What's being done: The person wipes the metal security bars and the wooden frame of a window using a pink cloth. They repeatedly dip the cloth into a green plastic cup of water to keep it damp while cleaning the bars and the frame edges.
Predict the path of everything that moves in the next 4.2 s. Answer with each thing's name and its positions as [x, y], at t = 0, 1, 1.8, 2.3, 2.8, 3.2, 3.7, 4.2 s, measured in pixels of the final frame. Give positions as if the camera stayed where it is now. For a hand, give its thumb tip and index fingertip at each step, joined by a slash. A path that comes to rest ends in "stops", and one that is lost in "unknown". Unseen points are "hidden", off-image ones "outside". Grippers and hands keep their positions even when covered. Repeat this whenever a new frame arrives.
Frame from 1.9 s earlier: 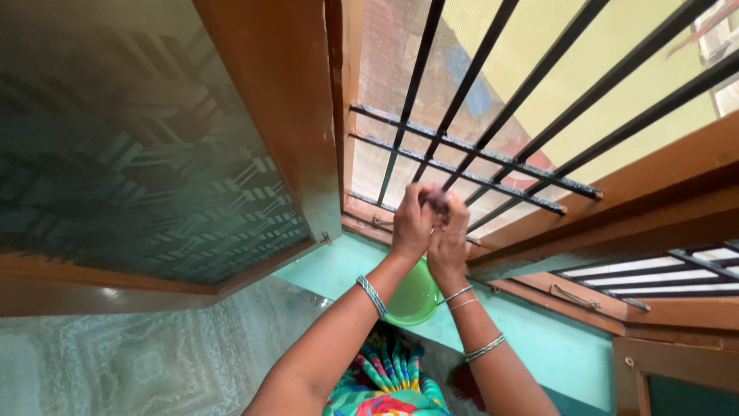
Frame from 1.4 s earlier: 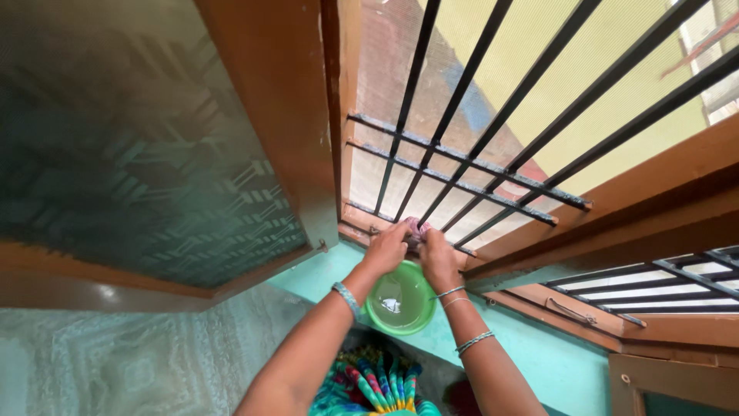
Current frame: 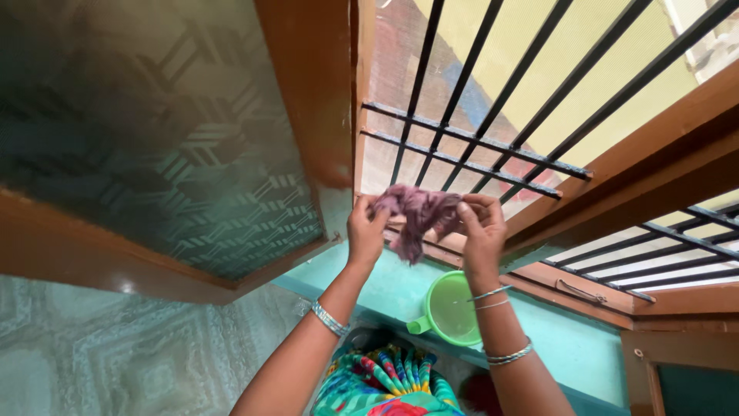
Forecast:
pink cloth: [418, 215] [398, 221] [402, 186] [392, 167] [370, 218] [368, 223] [375, 213] [373, 198]
left hand: [387, 207]/[383, 199] [396, 230]/[396, 213] [392, 184]/[395, 175] [395, 176]/[391, 164] [385, 226]/[380, 215] [383, 244]/[369, 224] [372, 214]/[377, 203] [371, 261]/[379, 254]
right hand: [462, 205]/[465, 200] [397, 240]/[406, 211] [399, 217]/[411, 169] [383, 205]/[398, 165] [379, 244]/[387, 211] [387, 249]/[383, 229] [382, 219]/[369, 196] [375, 222]/[373, 203]

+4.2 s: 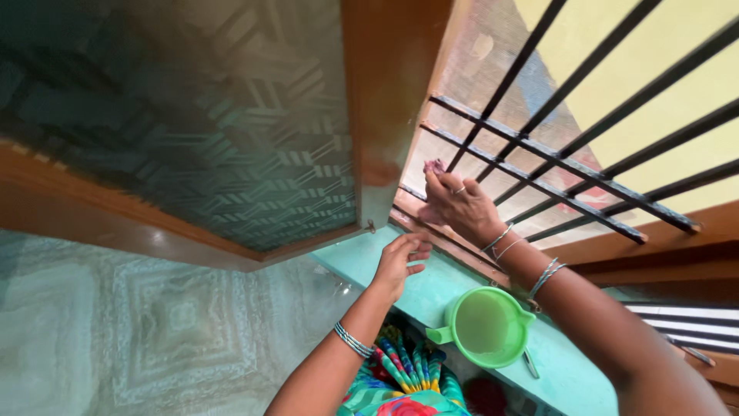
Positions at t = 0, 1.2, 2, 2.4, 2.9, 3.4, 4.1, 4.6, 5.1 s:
pink cloth: [434, 176] [442, 222] [566, 190] [528, 234] [499, 267] [613, 245] [510, 267] [586, 256] [628, 264]
left hand: [415, 243]/[425, 237] [433, 276]/[433, 263] [541, 203]/[542, 178] [509, 230]/[518, 223] [484, 261]/[495, 256] [607, 251]/[624, 232] [493, 265]/[503, 257] [637, 262]/[626, 232] [617, 278]/[632, 259]
right hand: [431, 203]/[433, 181] [456, 242]/[455, 227] [602, 206]/[581, 184] [543, 252]/[537, 238] [522, 273]/[512, 264] [604, 271]/[630, 242] [530, 285]/[527, 274] [633, 309]/[663, 282] [633, 344]/[639, 326]

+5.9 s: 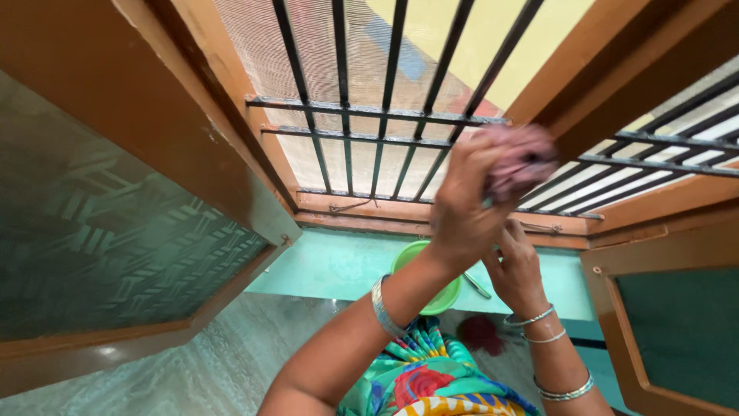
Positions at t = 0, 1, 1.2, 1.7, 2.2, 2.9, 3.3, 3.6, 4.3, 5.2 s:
pink cloth: [516, 162] [454, 199] [449, 197] [433, 229] [424, 220] [423, 264] [419, 198] [422, 208] [390, 259] [413, 214]
green plastic mug: [428, 281] [424, 282] [433, 290] [523, 282] [522, 267] [511, 260] stops
metal window hook: [352, 206] [352, 206] [352, 206] [352, 206] [352, 206] [352, 206] [352, 206] [352, 206] [352, 206] [323, 219]
left hand: [527, 174]/[512, 150] [455, 215]/[464, 200] [451, 214]/[458, 199] [435, 237]/[439, 225] [436, 223]/[437, 212] [421, 260]/[419, 255] [383, 275]/[381, 268] [376, 276]/[377, 270] [356, 272]/[360, 268] [343, 242]/[346, 231]
right hand: [482, 243]/[484, 231] [441, 297]/[440, 287] [457, 310]/[454, 298] [529, 309]/[524, 306] [525, 290]/[520, 292] [437, 261]/[428, 252] [413, 226]/[405, 213] [418, 235]/[418, 222] [395, 242]/[396, 234] [402, 238]/[407, 213]

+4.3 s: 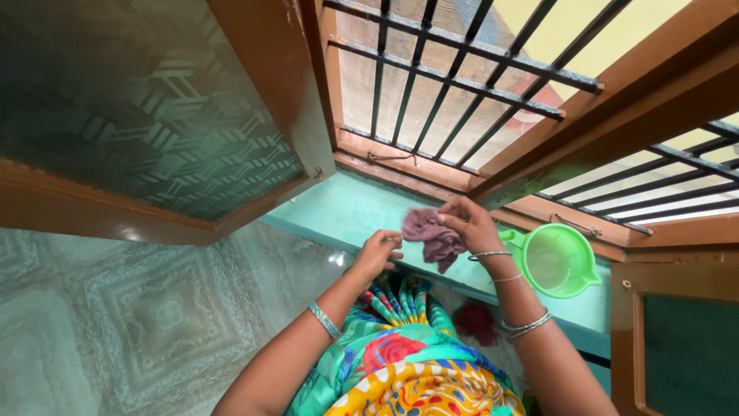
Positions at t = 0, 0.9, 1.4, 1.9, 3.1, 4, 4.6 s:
pink cloth: [434, 236] [457, 201] [390, 177] [440, 204] [459, 188] [433, 184] [404, 168]
metal window hook: [391, 158] [373, 186] [364, 182] stops
left hand: [396, 241]/[399, 238] [384, 210]/[390, 201] [383, 221]/[378, 196] [405, 241]/[404, 225] [454, 193]/[455, 191] [427, 192]/[431, 188] [399, 179]/[400, 170]
right hand: [443, 221]/[445, 213] [440, 220]/[452, 198] [399, 193]/[397, 170] [446, 222]/[451, 208] [456, 204]/[471, 189] [444, 196]/[448, 186] [410, 180]/[415, 166]

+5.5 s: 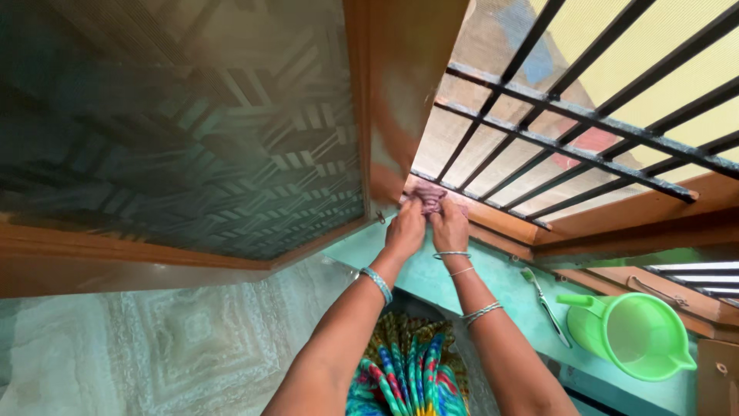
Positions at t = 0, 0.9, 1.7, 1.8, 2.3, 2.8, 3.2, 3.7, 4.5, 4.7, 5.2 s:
pink cloth: [428, 198] [494, 232] [411, 185] [404, 190] [528, 231] [471, 220] [505, 230] [419, 216] [405, 211] [427, 198] [424, 137]
metal window hook: [413, 224] [413, 224] [413, 224] [413, 224] [413, 224] [407, 217] [418, 214] [435, 195] stops
left hand: [421, 215]/[421, 200] [456, 273]/[458, 253] [395, 264]/[398, 253] [391, 263]/[394, 251] [414, 257]/[413, 241] [414, 256]/[409, 231] [414, 260]/[409, 236] [488, 230]/[483, 202] [386, 274]/[388, 254] [401, 271]/[401, 247] [404, 262]/[398, 240]
right hand: [436, 211]/[440, 195] [529, 239]/[524, 230] [409, 183]/[409, 178] [405, 190]/[404, 182] [494, 237]/[514, 241] [432, 214]/[438, 203] [494, 243]/[502, 231] [419, 229]/[435, 212] [410, 220]/[412, 208] [435, 197]/[445, 178] [411, 179]/[408, 161]

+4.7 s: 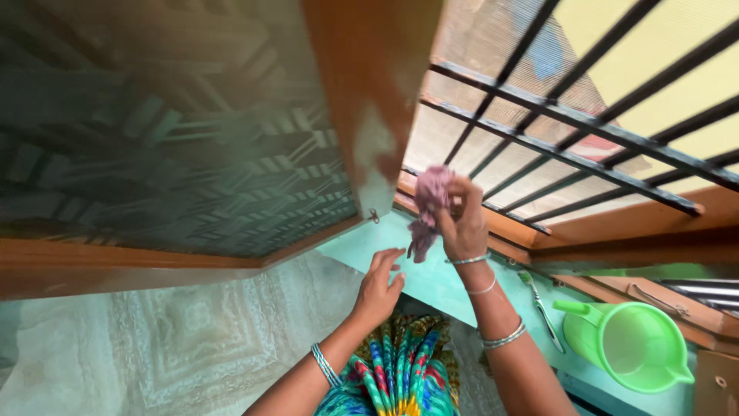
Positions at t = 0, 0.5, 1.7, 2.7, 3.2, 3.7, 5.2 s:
pink cloth: [431, 205] [431, 140] [413, 196] [504, 300] [453, 229] [476, 251] [556, 257]
metal window hook: [436, 202] [436, 202] hidden [453, 215] [434, 216] [444, 220] [443, 219]
left hand: [401, 276]/[402, 252] [405, 266]/[399, 243] [399, 262]/[392, 245] [475, 234]/[460, 241] [423, 217]/[429, 224] [437, 231]/[443, 237] [435, 293]/[435, 278]
right hand: [440, 204]/[451, 184] [416, 183]/[413, 164] [406, 213]/[398, 194] [527, 299]/[520, 282] [446, 242]/[442, 234] [480, 262]/[473, 235] [546, 280]/[555, 253]

